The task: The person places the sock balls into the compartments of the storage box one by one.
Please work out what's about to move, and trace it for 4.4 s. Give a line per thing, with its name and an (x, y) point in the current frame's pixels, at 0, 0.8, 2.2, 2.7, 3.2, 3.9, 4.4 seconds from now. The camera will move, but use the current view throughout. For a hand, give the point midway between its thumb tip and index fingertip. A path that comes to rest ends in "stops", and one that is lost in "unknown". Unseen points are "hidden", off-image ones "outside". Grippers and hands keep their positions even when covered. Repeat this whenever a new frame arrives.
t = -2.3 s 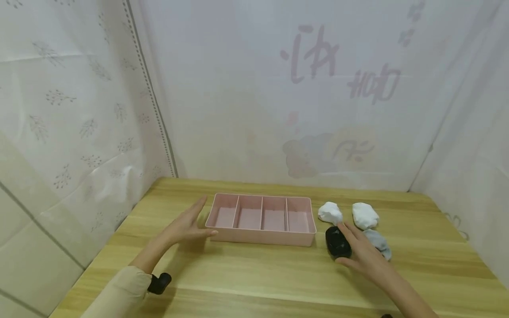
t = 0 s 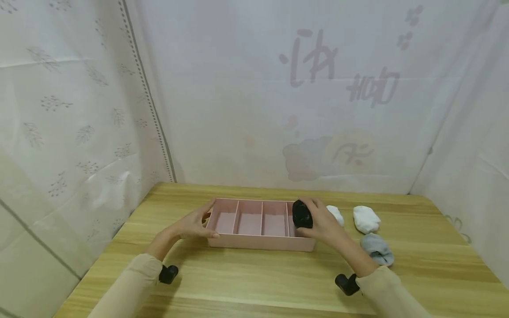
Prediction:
gray sock ball: (377, 249) (377, 249) (377, 249) (377, 249) (374, 247) (372, 251) (346, 233)
right hand: (293, 215) (289, 224) (310, 216) (362, 233) (368, 245) (368, 246) (344, 229)

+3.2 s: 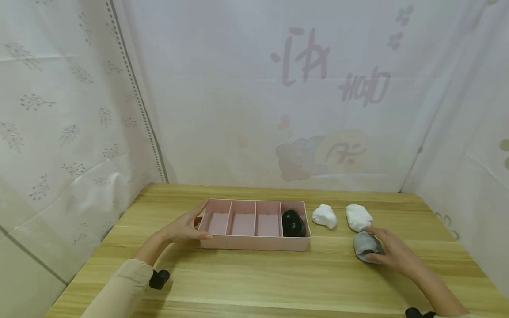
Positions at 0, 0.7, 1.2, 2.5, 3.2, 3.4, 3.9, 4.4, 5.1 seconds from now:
gray sock ball: (367, 246) (366, 249) (340, 232) (271, 216) (267, 221) (267, 222) (265, 224) stops
right hand: (361, 244) (362, 244) (338, 228) (266, 212) (261, 215) (260, 217) (259, 221) (259, 223) (257, 225)

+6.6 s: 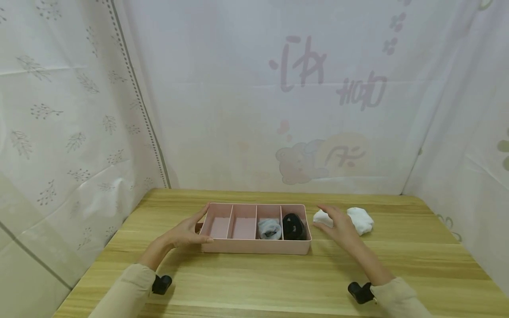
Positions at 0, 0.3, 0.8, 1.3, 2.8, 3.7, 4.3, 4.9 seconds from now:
smaller white sock ball: (323, 219) (325, 218) (324, 218) (321, 218) (319, 210) (256, 211) (243, 218) (238, 227)
right hand: (311, 216) (316, 214) (317, 213) (315, 214) (312, 208) (247, 210) (233, 218) (229, 225)

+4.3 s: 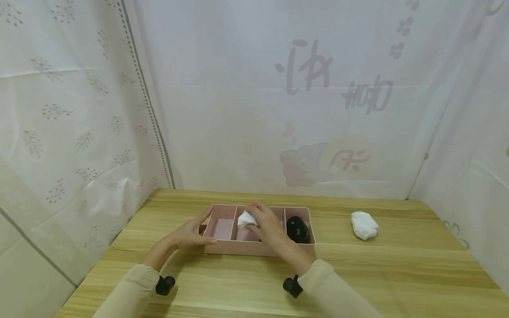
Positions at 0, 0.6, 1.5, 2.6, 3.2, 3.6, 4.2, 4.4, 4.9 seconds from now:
smaller white sock ball: (247, 220) (241, 229) (241, 232) (247, 231) stops
right hand: (237, 219) (233, 227) (235, 233) (237, 227) (264, 219) (317, 215) (351, 220) (355, 222) (356, 225)

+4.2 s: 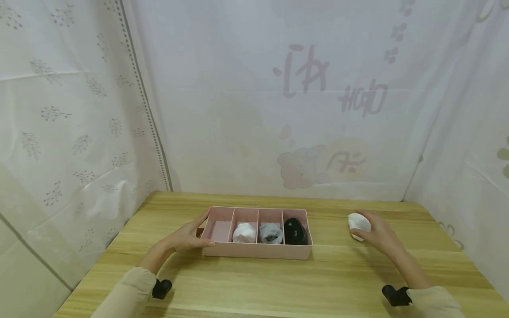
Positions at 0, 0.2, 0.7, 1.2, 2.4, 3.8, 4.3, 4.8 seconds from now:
larger white sock ball: (360, 225) (360, 225) (358, 225) (358, 225) (357, 221) (261, 208) (228, 215) (221, 221)
right hand: (348, 222) (352, 223) (353, 226) (352, 227) (352, 223) (253, 211) (220, 218) (212, 223)

